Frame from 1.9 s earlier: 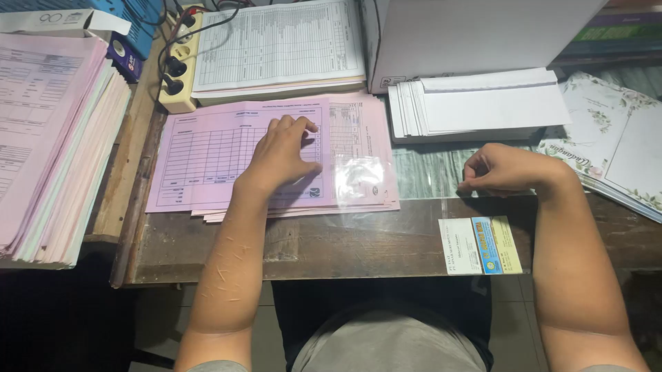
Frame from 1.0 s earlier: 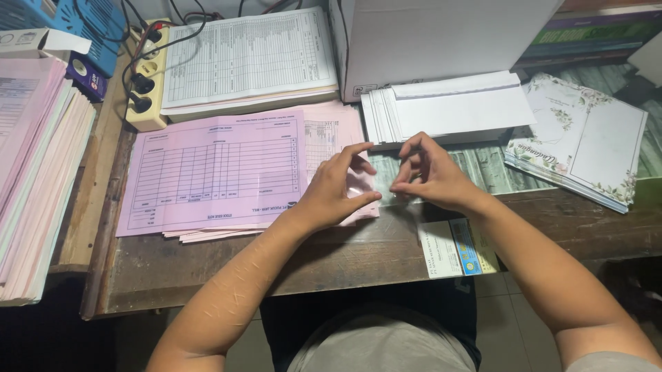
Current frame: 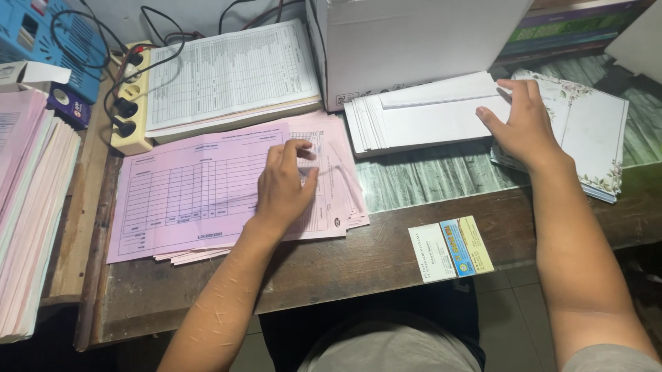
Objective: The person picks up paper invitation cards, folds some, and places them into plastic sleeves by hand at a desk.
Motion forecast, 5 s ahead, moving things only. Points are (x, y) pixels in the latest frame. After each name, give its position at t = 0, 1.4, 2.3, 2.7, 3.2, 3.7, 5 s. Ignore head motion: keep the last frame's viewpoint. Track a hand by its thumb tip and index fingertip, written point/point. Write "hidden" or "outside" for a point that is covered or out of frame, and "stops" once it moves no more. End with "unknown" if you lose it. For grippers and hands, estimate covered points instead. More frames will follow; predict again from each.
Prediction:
floral invitation card: (571, 129) (527, 136) (356, 152) (339, 159) (366, 142) (397, 127) (443, 110)
clear plastic sleeve: (295, 188) (236, 176) (236, 176) (236, 176) (236, 178) (288, 186) (309, 209)
left hand: (316, 170)/(310, 149) (334, 179)/(343, 147) (330, 160)/(324, 128) (333, 166)/(319, 157) (255, 175)/(224, 160) (316, 177)/(318, 168) (349, 189)/(348, 146)
right hand: (481, 110)/(499, 83) (571, 182)/(552, 159) (373, 138)/(375, 124) (351, 159)/(347, 146) (375, 139)/(376, 127) (398, 127)/(401, 110) (425, 120)/(453, 73)

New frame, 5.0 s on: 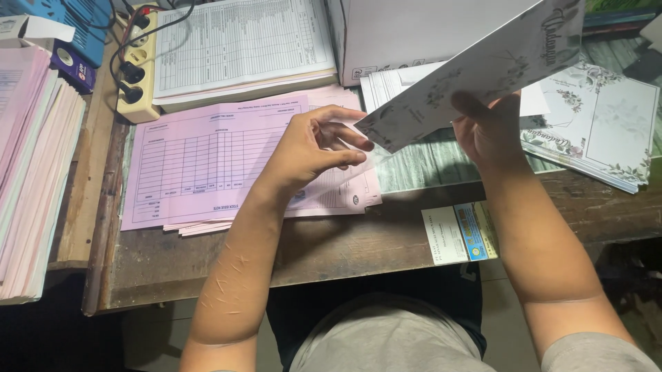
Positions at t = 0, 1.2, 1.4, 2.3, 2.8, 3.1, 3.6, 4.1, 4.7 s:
floral invitation card: (474, 81) (408, 97) (396, 123) (420, 114) (433, 55) (401, 77) (381, 121) (378, 129) (381, 130)
clear plastic sleeve: (326, 181) (323, 181) (321, 186) (322, 186) (348, 163) (372, 152) (376, 135) (376, 128) (382, 129)
left hand: (367, 163)/(368, 118) (351, 134)/(341, 113) (351, 143)/(341, 128) (359, 147)/(369, 116) (382, 76)/(383, 52) (373, 49)/(374, 21) (379, 54)/(385, 26) (378, 50)/(381, 23) (378, 60)/(378, 50)
right hand: (450, 94)/(484, 43) (459, 85)/(483, 47) (433, 124)/(433, 97) (457, 116)/(461, 80) (476, 19)/outside (440, 10)/outside (405, 51)/(399, 39) (407, 68)/(412, 14) outside

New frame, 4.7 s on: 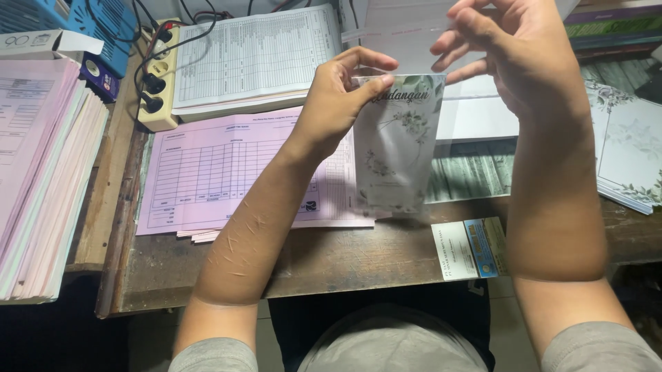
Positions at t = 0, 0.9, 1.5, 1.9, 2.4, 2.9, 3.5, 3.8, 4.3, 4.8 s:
floral invitation card: (395, 145) (382, 210) (385, 228) (385, 219) (381, 233) (388, 239) (391, 256) (392, 258) (393, 259) (382, 180)
clear plastic sleeve: (397, 145) (385, 206) (388, 224) (389, 215) (386, 227) (394, 240) (398, 256) (400, 258) (401, 259) (388, 183)
left hand: (394, 79)/(394, 69) (346, 144)/(349, 136) (364, 176)/(348, 124) (364, 160)/(363, 143) (363, 165)/(366, 149) (359, 191)/(370, 182) (362, 230)/(385, 207) (368, 227)/(388, 208) (399, 291)/(391, 212) (367, 140)/(359, 152)
right hand: (454, 24)/(450, 21) (400, 143)/(404, 133) (423, 162)/(427, 158) (418, 146)/(426, 135) (400, 162)/(407, 153) (411, 175)/(412, 178) (423, 209)/(420, 200) (413, 223)/(397, 206) (402, 206)/(400, 189) (422, 137)/(419, 124)

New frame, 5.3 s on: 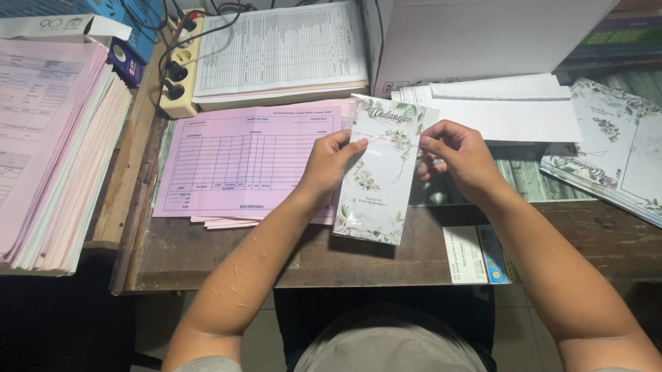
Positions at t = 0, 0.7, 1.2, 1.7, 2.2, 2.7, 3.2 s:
floral invitation card: (383, 170) (293, 83) (295, 131) stops
clear plastic sleeve: (386, 170) (295, 81) (295, 131) stops
left hand: (372, 138)/(370, 142) (284, 83)/(281, 93) (316, 154)/(312, 138) (309, 154)/(313, 136) (312, 154)/(316, 141) (315, 161)/(318, 135) (305, 140)/(297, 118)
right hand: (420, 139)/(419, 142) (415, 152)/(414, 149) (407, 161)/(406, 155) (372, 214)/(369, 187) (370, 213)/(356, 196) (372, 195)/(368, 169) (359, 146)/(362, 139)

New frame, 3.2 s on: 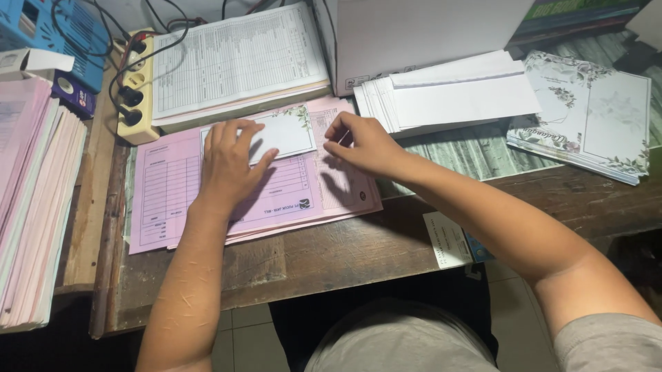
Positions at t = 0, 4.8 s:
floral invitation card: (584, 114) (584, 99)
left hand: (272, 151)/(260, 130) (292, 157)/(277, 132)
right hand: (326, 150)/(329, 141) (574, 152)/(588, 119)

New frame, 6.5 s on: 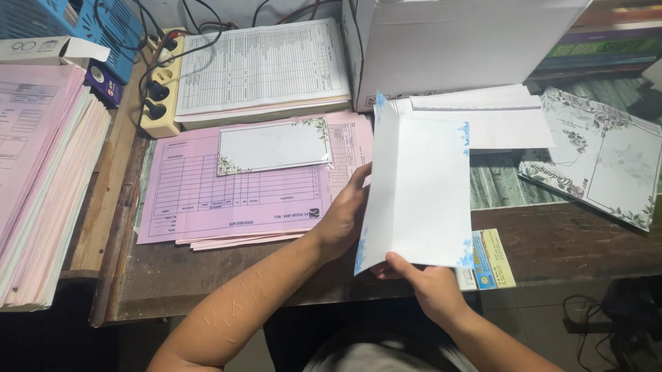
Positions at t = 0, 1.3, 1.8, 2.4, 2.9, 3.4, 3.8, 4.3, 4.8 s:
floral invitation card: (416, 184) (335, 186) (345, 189) (346, 185) (346, 185) (346, 185) (346, 199) (362, 209) (361, 207)
clear plastic sleeve: hidden hidden hidden (377, 50) (404, 205) (423, 193) (440, 264) (442, 236) (352, 220)
left hand: (372, 185)/(382, 165) (327, 167)/(311, 151) (332, 172)/(315, 155) (347, 161)/(303, 114) (369, 229)/(378, 150) (285, 161)/(274, 135) (320, 196)/(320, 155) (338, 187)/(348, 162) (352, 197)/(356, 192)

